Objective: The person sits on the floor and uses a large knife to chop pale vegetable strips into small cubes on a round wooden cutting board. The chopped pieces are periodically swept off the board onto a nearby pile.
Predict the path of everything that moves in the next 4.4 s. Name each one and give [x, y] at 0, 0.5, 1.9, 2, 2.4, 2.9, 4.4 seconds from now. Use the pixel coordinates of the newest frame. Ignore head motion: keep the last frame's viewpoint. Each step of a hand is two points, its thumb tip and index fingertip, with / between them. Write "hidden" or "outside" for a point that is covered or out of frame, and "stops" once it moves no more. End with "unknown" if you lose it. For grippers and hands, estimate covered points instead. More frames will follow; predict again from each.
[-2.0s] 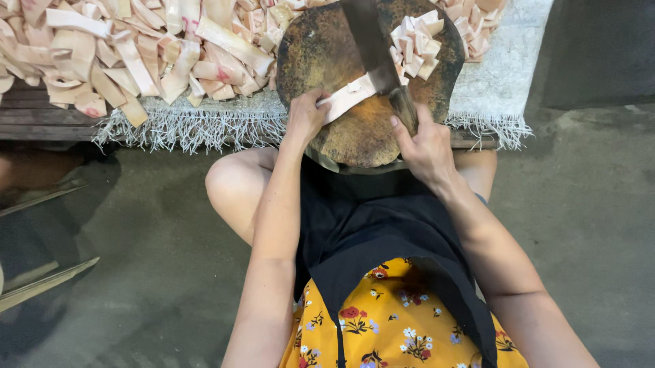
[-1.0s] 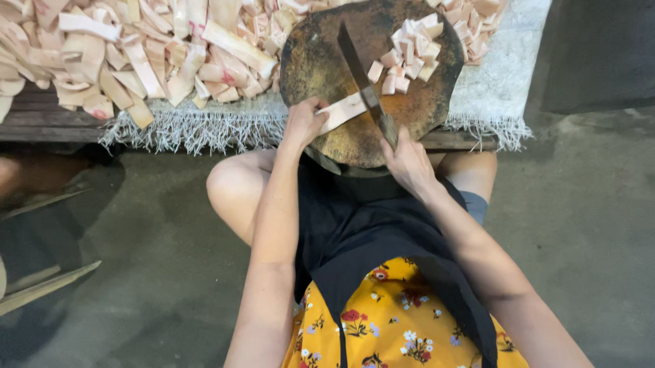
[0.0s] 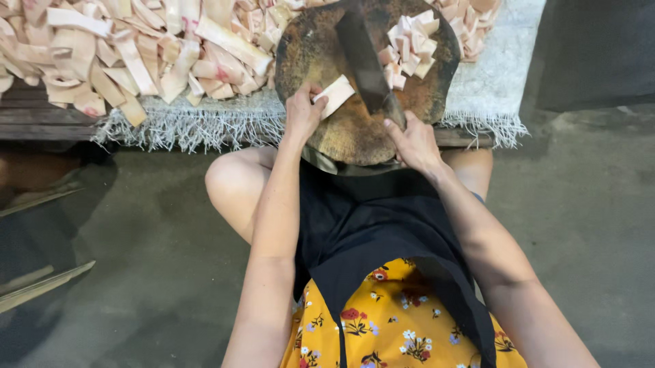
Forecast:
large cleaver knife: [365, 65] [350, 59] [334, 45] [337, 45] [375, 70] [349, 66] [377, 39]
pale strip, partly chopped: [334, 96] [340, 94] [336, 109] [337, 108] [345, 87] [346, 91] [351, 92]
left hand: [324, 98]/[319, 91] [327, 96]/[321, 92] [324, 107]/[332, 98] [325, 106]/[331, 97] [334, 87]/[331, 83] [338, 86]/[333, 83] [341, 91]/[339, 85]
right hand: [388, 122]/[398, 127] [370, 125]/[387, 118] [357, 102]/[382, 75] [358, 102]/[385, 74] [396, 135]/[409, 134] [373, 123]/[389, 117] [390, 115]/[404, 105]

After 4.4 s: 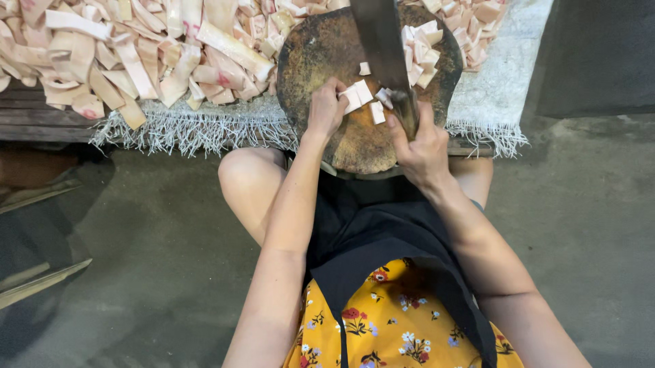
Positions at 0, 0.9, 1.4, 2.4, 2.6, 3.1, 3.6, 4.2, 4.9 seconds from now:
large cleaver knife: [383, 46] [348, 71] [350, 40] [441, 24] [443, 7] [422, 36] [428, 43] [413, 67] [414, 61]
pale curved strip: hidden hidden hidden hidden hidden hidden hidden outside [360, 103]
heap of pale chopped cubes: [420, 53] [420, 53] [420, 53] outside outside hidden hidden hidden hidden
left hand: [345, 96]/[342, 90] [333, 84]/[333, 75] [341, 102]/[342, 95] [417, 21]/outside outside outside [243, 13]/outside [218, 21]/[219, 23] [334, 125]/[314, 106]
right hand: [393, 122]/[408, 112] [370, 133]/[388, 128] [364, 95]/[374, 90] [424, 98]/[436, 103] [426, 89]/[440, 91] [433, 114]/[443, 108] [435, 129]/[452, 128] [422, 134]/[435, 136] [421, 130]/[435, 128]

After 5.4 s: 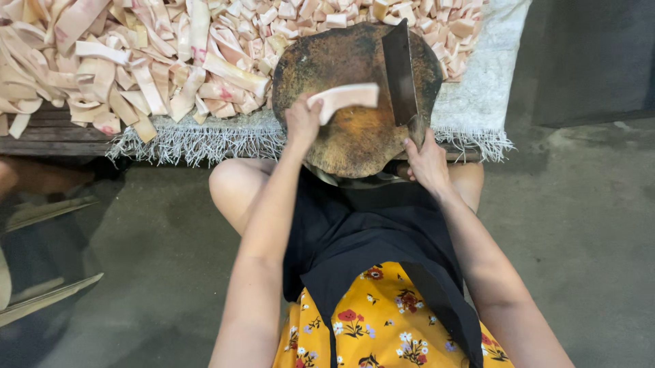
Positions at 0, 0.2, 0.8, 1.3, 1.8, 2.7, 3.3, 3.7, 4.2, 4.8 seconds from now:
large cleaver knife: [401, 78] [388, 85] [364, 71] [386, 48] [374, 57] [395, 35] [368, 56] [345, 76] [393, 45] [369, 78]
right hand: [407, 140]/[417, 139] [401, 137]/[413, 135] [381, 125]/[398, 120] [399, 110]/[410, 103] [393, 120]/[402, 122] [402, 105]/[413, 100] [387, 120]/[399, 113] [365, 129]/[383, 126] [396, 110]/[405, 107] [385, 134]/[393, 139]

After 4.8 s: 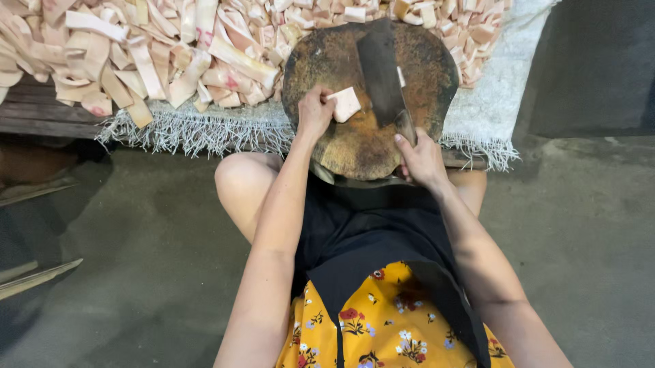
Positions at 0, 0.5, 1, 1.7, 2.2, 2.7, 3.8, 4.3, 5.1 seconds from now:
large cleaver knife: [384, 77] [349, 85] [369, 82] [356, 70] [383, 55] [364, 91] [348, 60] [337, 85] [369, 100]
pale curved strip: [344, 104] [346, 105] [344, 105] [345, 102] [356, 95] [349, 103] [343, 107] [340, 109] hidden
long yellowish pale strip: [242, 61] [242, 61] [242, 61] [242, 61] [242, 61] [242, 61] [242, 61] [242, 61] [231, 54]
left hand: [333, 98]/[329, 92] [334, 96]/[328, 90] [338, 116]/[334, 90] [343, 107]/[335, 98] [361, 102]/[341, 84] [339, 115]/[339, 89] [335, 111]/[330, 89] [337, 112]/[332, 103] [264, 82]/[267, 69]
right hand: [396, 135]/[402, 140] [371, 142]/[389, 132] [388, 142]/[399, 139] [378, 132]/[390, 131] [398, 127]/[406, 118] [389, 157]/[400, 150] [377, 135]/[390, 120] [359, 138]/[376, 132] [394, 155]/[407, 151]

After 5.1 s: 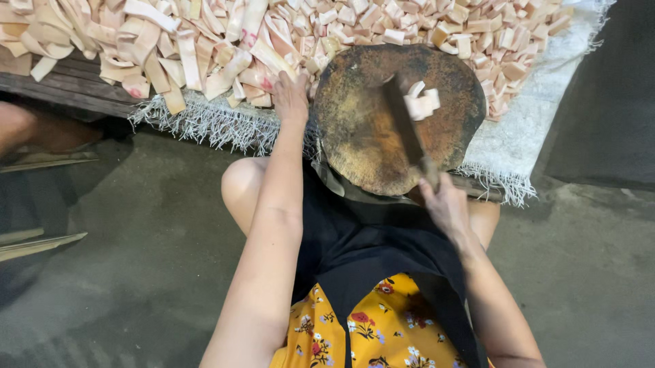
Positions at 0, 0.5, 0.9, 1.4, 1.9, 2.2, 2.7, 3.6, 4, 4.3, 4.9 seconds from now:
large cleaver knife: [403, 123] [430, 108] [435, 108] [439, 91] [419, 109] [459, 96] [422, 103] [427, 98] [388, 115] [414, 98] [395, 108]
long yellowish pale strip: [273, 59] [279, 46] [386, 143] [375, 134] [369, 141] [379, 137] [375, 137] stops
left hand: [299, 90]/[304, 78] [280, 56]/[278, 46] [359, 151]/[365, 139] [345, 149]/[341, 124] [347, 145]/[342, 135] [355, 139]/[351, 131] [356, 140]/[351, 132] [364, 139]/[358, 131] [363, 139]/[358, 133] [370, 140]/[366, 133] [371, 138]/[367, 132]
right hand: [420, 179]/[433, 177] [431, 170]/[447, 168] [437, 170]/[452, 166] [440, 164]/[452, 157] [426, 168]/[432, 166] [448, 159]/[457, 154] [430, 165]/[436, 171] [432, 166]/[440, 162] [402, 173]/[417, 173] [422, 165]/[433, 164] [410, 172]/[420, 170]

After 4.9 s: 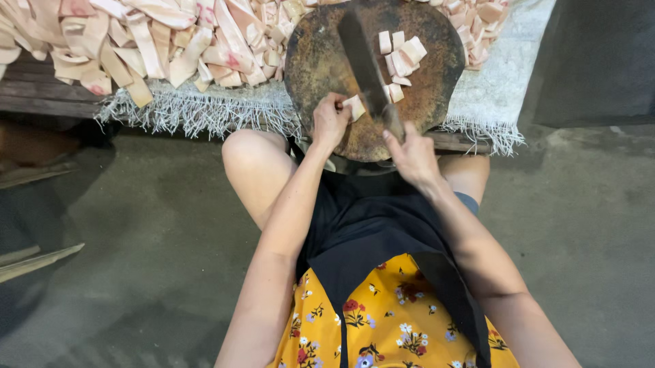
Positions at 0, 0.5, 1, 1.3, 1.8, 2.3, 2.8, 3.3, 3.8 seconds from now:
large cleaver knife: [363, 66] [343, 84] [338, 41] [346, 50] [349, 85] [354, 48] [410, 53] [366, 97] [395, 79]
long yellowish pale strip: [352, 107] [349, 111] [348, 100] [347, 103] [346, 107] [349, 95] [363, 79] hidden hidden
left hand: [346, 105]/[342, 99] [339, 104]/[335, 95] [347, 108]/[341, 97] [344, 110]/[337, 91] [349, 114]/[341, 103] [348, 107]/[337, 85] [366, 103]/[350, 67] [249, 63]/[244, 54] [195, 34]/[193, 26]
right hand: [386, 132]/[398, 129] [367, 145]/[384, 141] [352, 95]/[370, 84] [369, 105]/[380, 100] [366, 152]/[382, 146] [368, 109]/[378, 104] [413, 137]/[420, 134] [392, 156]/[404, 150] [408, 141]/[423, 137]

